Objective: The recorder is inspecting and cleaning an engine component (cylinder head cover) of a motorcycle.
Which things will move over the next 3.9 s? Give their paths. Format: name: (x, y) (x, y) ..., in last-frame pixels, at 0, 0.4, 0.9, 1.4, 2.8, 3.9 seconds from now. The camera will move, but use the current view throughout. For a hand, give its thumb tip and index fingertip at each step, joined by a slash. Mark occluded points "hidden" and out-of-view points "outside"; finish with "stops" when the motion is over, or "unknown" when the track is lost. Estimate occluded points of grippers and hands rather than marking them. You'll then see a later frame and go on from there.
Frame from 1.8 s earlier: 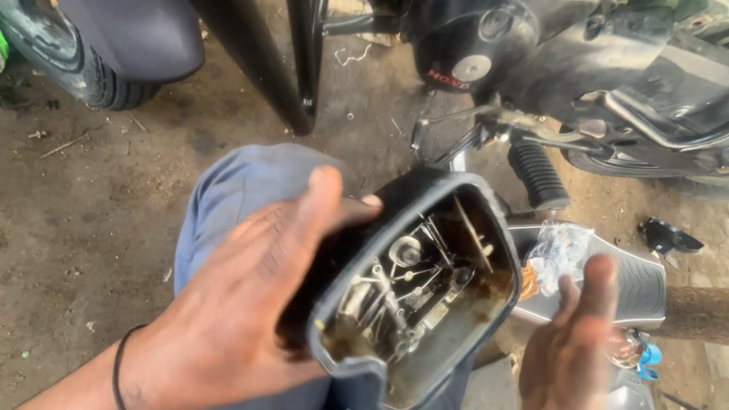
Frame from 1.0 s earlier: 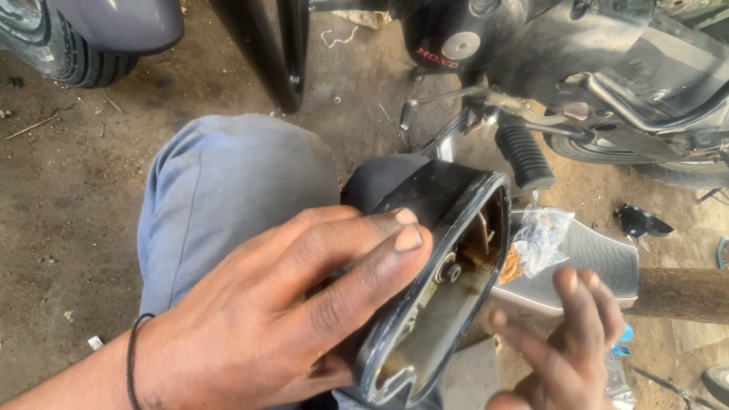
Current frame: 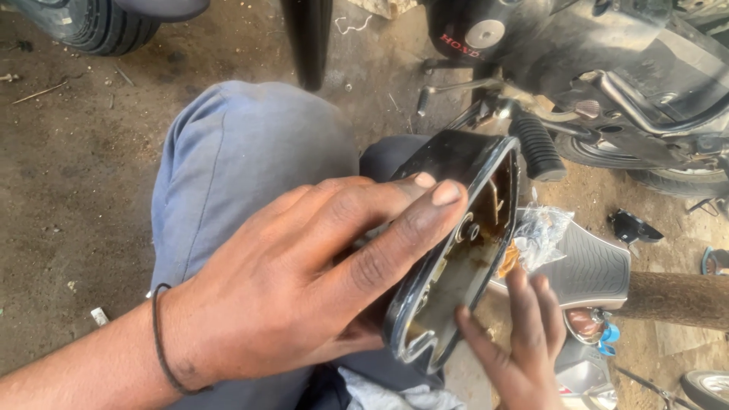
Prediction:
left hand: (394, 338)/(456, 186) (399, 346)/(450, 179) (410, 336)/(446, 167) (433, 334)/(431, 150) (394, 277)/(394, 139) (407, 318)/(398, 118)
right hand: (448, 393)/(458, 318) (478, 387)/(472, 359) (442, 369)/(446, 359) (445, 392)/(519, 342) (624, 365)/(539, 240) (543, 374)/(537, 255)

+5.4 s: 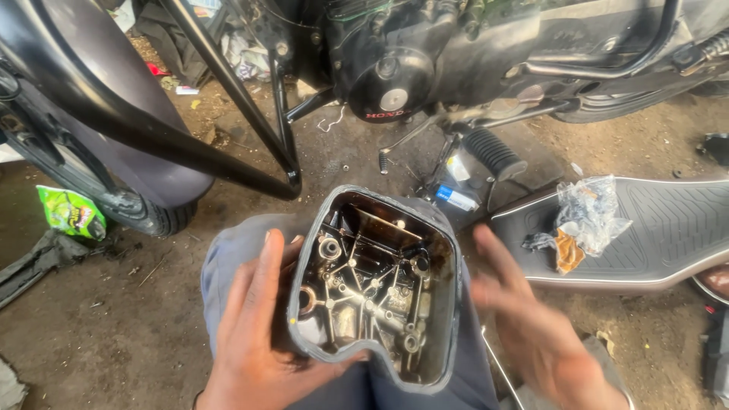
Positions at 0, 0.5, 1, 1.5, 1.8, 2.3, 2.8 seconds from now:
left hand: (359, 352)/(268, 235) (361, 349)/(268, 236) (362, 347)/(266, 234) (366, 337)/(265, 229) (363, 333)/(262, 227) stops
right hand: (580, 349)/(468, 290) (553, 316)/(459, 277) (581, 353)/(481, 366) (491, 386)/(484, 348) (487, 332)/(480, 313) outside/(467, 336) (605, 402)/(456, 339)

